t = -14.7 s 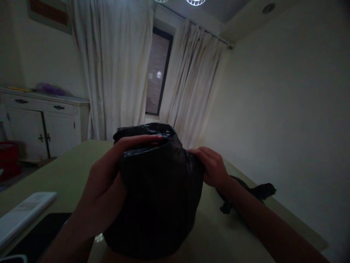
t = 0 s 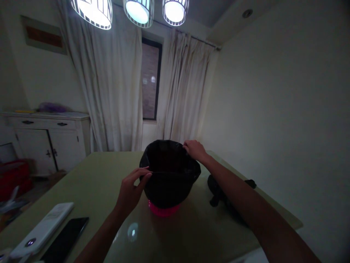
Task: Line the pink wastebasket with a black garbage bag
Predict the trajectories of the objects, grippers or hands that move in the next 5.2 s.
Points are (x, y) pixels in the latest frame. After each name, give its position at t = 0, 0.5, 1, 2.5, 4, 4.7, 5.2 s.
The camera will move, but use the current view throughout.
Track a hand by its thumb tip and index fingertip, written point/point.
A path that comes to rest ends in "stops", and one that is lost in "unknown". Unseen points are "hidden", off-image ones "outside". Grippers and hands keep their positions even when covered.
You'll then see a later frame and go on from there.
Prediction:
empty black garbage bag: (168, 174) (168, 167) (172, 166) (77, 166) (105, 183) stops
filled black garbage bag: (227, 197) (227, 197) (227, 197) (227, 197) (235, 186) (199, 158) (182, 179)
pink plastic wastebasket: (165, 197) (165, 197) (165, 197) (165, 197) (178, 190) (181, 201) (181, 201)
left hand: (150, 173)/(152, 174) (152, 161)/(153, 163) (149, 149)/(153, 151) (51, 202)/(49, 198) (170, 203)/(170, 200) (172, 155)/(172, 146) (166, 166)/(170, 166)
right hand: (184, 146)/(184, 147) (181, 132)/(182, 134) unknown

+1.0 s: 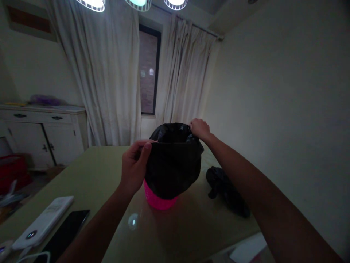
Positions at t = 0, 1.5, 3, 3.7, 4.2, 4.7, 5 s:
empty black garbage bag: (173, 161) (75, 160) (104, 177) stops
filled black garbage bag: (226, 190) (226, 190) (233, 179) (201, 153) (182, 173) (185, 183) (184, 180)
pink plastic wastebasket: (162, 187) (162, 187) (178, 184) (181, 194) stops
left hand: (150, 143)/(153, 145) (49, 196)/(47, 193) (171, 196)/(170, 193) (172, 150)/(172, 140) (167, 160)/(170, 161) (178, 176)/(182, 172) (177, 168)/(180, 168)

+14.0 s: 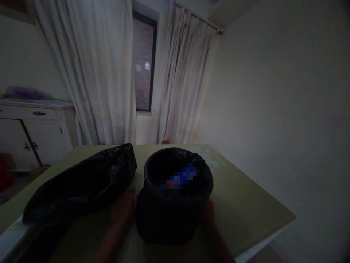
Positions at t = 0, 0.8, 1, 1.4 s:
filled black garbage bag: (174, 196) (172, 188) (171, 189) (173, 188)

